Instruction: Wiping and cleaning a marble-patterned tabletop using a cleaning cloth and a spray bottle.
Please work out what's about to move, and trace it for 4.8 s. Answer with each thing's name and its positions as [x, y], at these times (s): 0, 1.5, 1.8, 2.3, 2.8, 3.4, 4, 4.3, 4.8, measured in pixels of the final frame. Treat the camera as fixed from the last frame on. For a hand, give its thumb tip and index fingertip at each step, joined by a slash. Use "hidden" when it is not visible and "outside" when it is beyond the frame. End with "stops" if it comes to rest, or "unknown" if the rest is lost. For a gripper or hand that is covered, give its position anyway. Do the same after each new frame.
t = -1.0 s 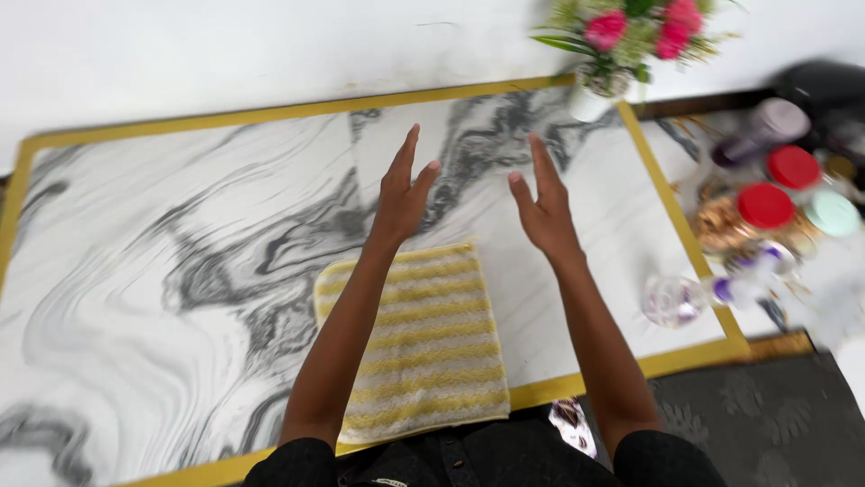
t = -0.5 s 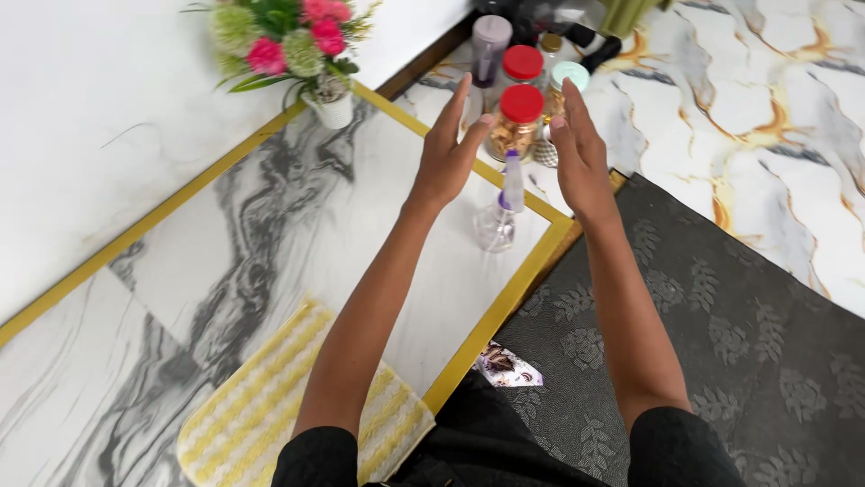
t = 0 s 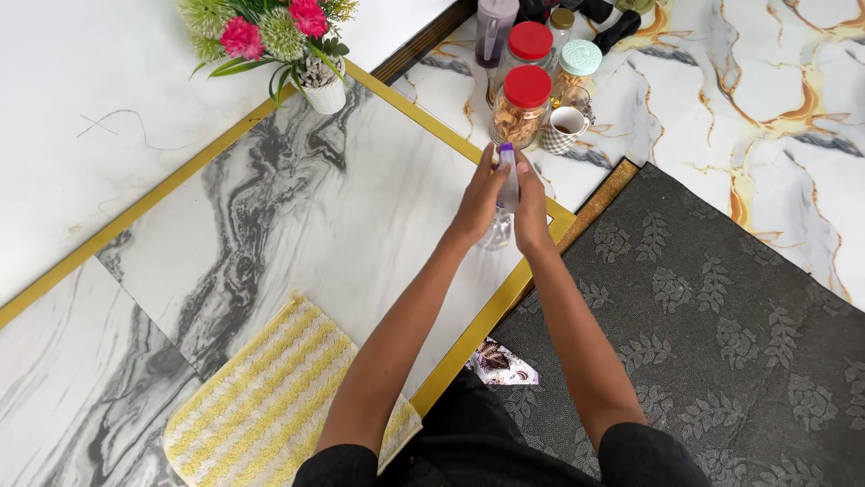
clear spray bottle with purple nozzle: [503, 203] [353, 299] [352, 299] [240, 376] [237, 391] outside outside outside outside
left hand: [503, 165]/[492, 145] [304, 255]/[330, 259] [304, 259]/[328, 265] [148, 358]/[175, 338] [148, 384]/[178, 378] outside outside outside outside
right hand: [526, 163]/[508, 144] [296, 253]/[305, 259] [300, 252]/[309, 264] [154, 347]/[163, 331] [148, 373]/[161, 378] outside outside outside outside

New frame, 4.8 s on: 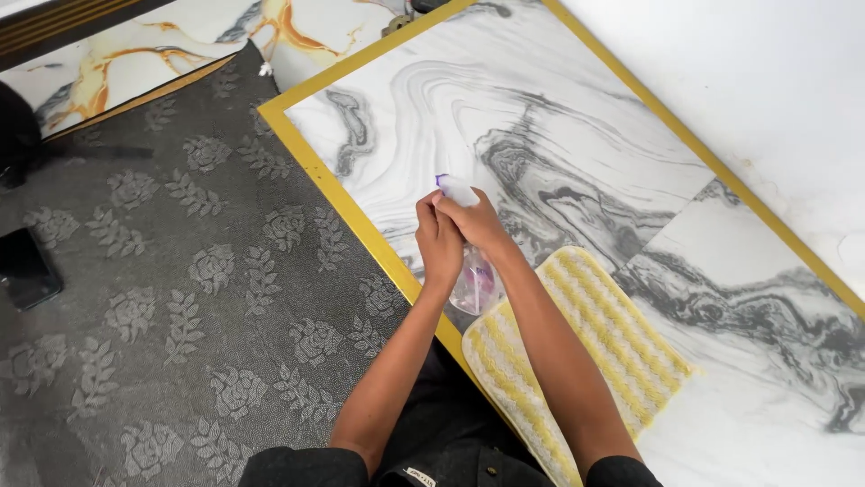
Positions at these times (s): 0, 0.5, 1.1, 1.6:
clear spray bottle with purple nozzle: [470, 258] [711, 308] outside outside
left hand: [439, 201]/[442, 196] [729, 269]/[750, 254] outside outside
right hand: [437, 199]/[436, 204] [723, 267]/[737, 261] outside outside

